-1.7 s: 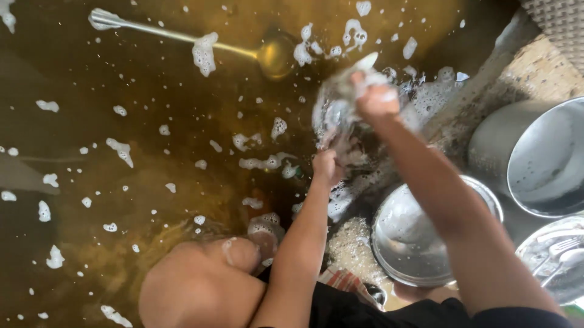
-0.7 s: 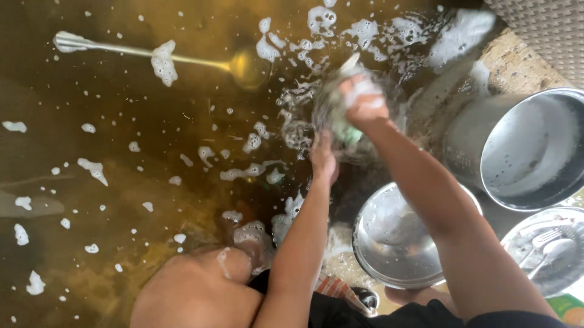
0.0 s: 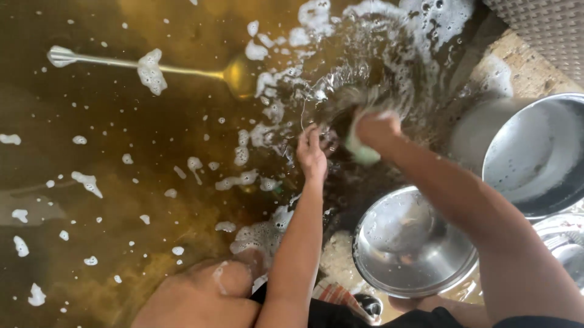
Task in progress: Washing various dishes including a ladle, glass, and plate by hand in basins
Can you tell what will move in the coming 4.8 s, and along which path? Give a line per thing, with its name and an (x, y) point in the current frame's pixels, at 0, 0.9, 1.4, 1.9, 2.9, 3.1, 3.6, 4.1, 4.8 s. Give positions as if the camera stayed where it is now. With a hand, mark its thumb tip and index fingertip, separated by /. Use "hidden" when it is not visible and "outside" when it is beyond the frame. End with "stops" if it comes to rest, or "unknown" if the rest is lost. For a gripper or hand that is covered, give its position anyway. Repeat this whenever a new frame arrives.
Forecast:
clear glass plate: (341, 117) (346, 125) (339, 128) (337, 127) (345, 110) (342, 119) (340, 124) (317, 93) (277, 133)
green scrubbing cloth: (362, 144) (335, 119) (329, 124) (319, 131) (308, 123) (322, 113) (328, 102) (325, 163) (360, 144)
left hand: (317, 130)/(314, 126) (320, 143)/(317, 131) (319, 137)/(319, 141) (313, 142)/(308, 130) (316, 131)/(320, 128) (316, 137)/(310, 137) (313, 132)/(302, 126) (272, 120)/(264, 107) (231, 142)/(226, 135)
right hand: (368, 127)/(372, 127) (355, 99)/(356, 101) (347, 101)/(352, 92) (340, 129)/(343, 134) (331, 127)/(333, 119) (346, 108)/(340, 91) (341, 117)/(340, 112) (338, 170)/(332, 155) (372, 150)/(367, 135)

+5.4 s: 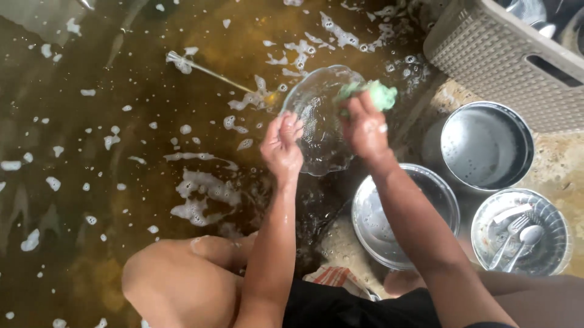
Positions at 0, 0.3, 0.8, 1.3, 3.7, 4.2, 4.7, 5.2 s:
clear glass plate: (324, 118) (319, 125) (283, 155) (278, 150) (311, 148) stops
green scrubbing cloth: (371, 96) (364, 111) (357, 148) (323, 178) (554, 174) (441, 145) (429, 150) (451, 149)
metal spoon: (524, 244) (524, 244) (524, 244) (524, 244) (318, 144) (321, 131) (308, 149) hidden
metal fork: (508, 237) (508, 237) (508, 237) (508, 237) hidden hidden (314, 150) (375, 202)
left hand: (288, 119)/(288, 113) (288, 126)/(286, 119) (261, 156)/(259, 155) (255, 143)/(257, 149) (316, 157)/(306, 157) (317, 140)/(314, 147) (307, 159)/(306, 162) (363, 199)/(361, 205)
right hand: (341, 111)/(340, 105) (339, 124)/(342, 121) (339, 170)/(349, 152) (321, 180)/(316, 171) (562, 182)/outside (457, 150)/(464, 136) (426, 161)/(428, 145) (452, 154)/(456, 144)

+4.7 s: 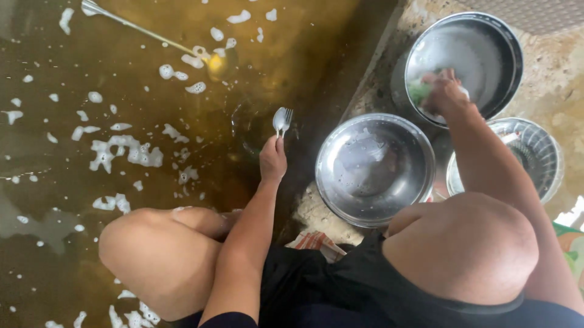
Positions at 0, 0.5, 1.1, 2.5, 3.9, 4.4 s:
green scrubbing cloth: (422, 92) (440, 94) (405, 153) (337, 127) (432, 70) (418, 91)
metal spoon: (278, 126) hidden hidden (340, 117) (274, 155) (274, 155)
metal fork: (285, 126) (360, 169) (392, 187) (392, 187) (387, 168) (359, 152)
left hand: (280, 137)/(281, 139) (346, 170)/(347, 174) (377, 161)/(367, 167) (322, 152)/(322, 157) (365, 169)/(365, 164) (343, 157)/(342, 156)
right hand: (420, 107)/(422, 86) (441, 101)/(447, 85) (410, 173)/(386, 123) (328, 124)/(329, 116) (434, 102)/(428, 69) (429, 88)/(424, 82)

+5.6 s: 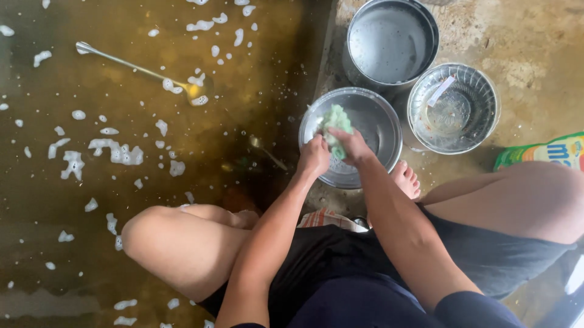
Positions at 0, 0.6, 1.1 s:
left hand: (325, 143)/(328, 150) (323, 138)/(324, 148) (320, 141)/(317, 160)
right hand: (332, 126)/(333, 126) (331, 126)/(329, 129) (330, 131)/(323, 132)

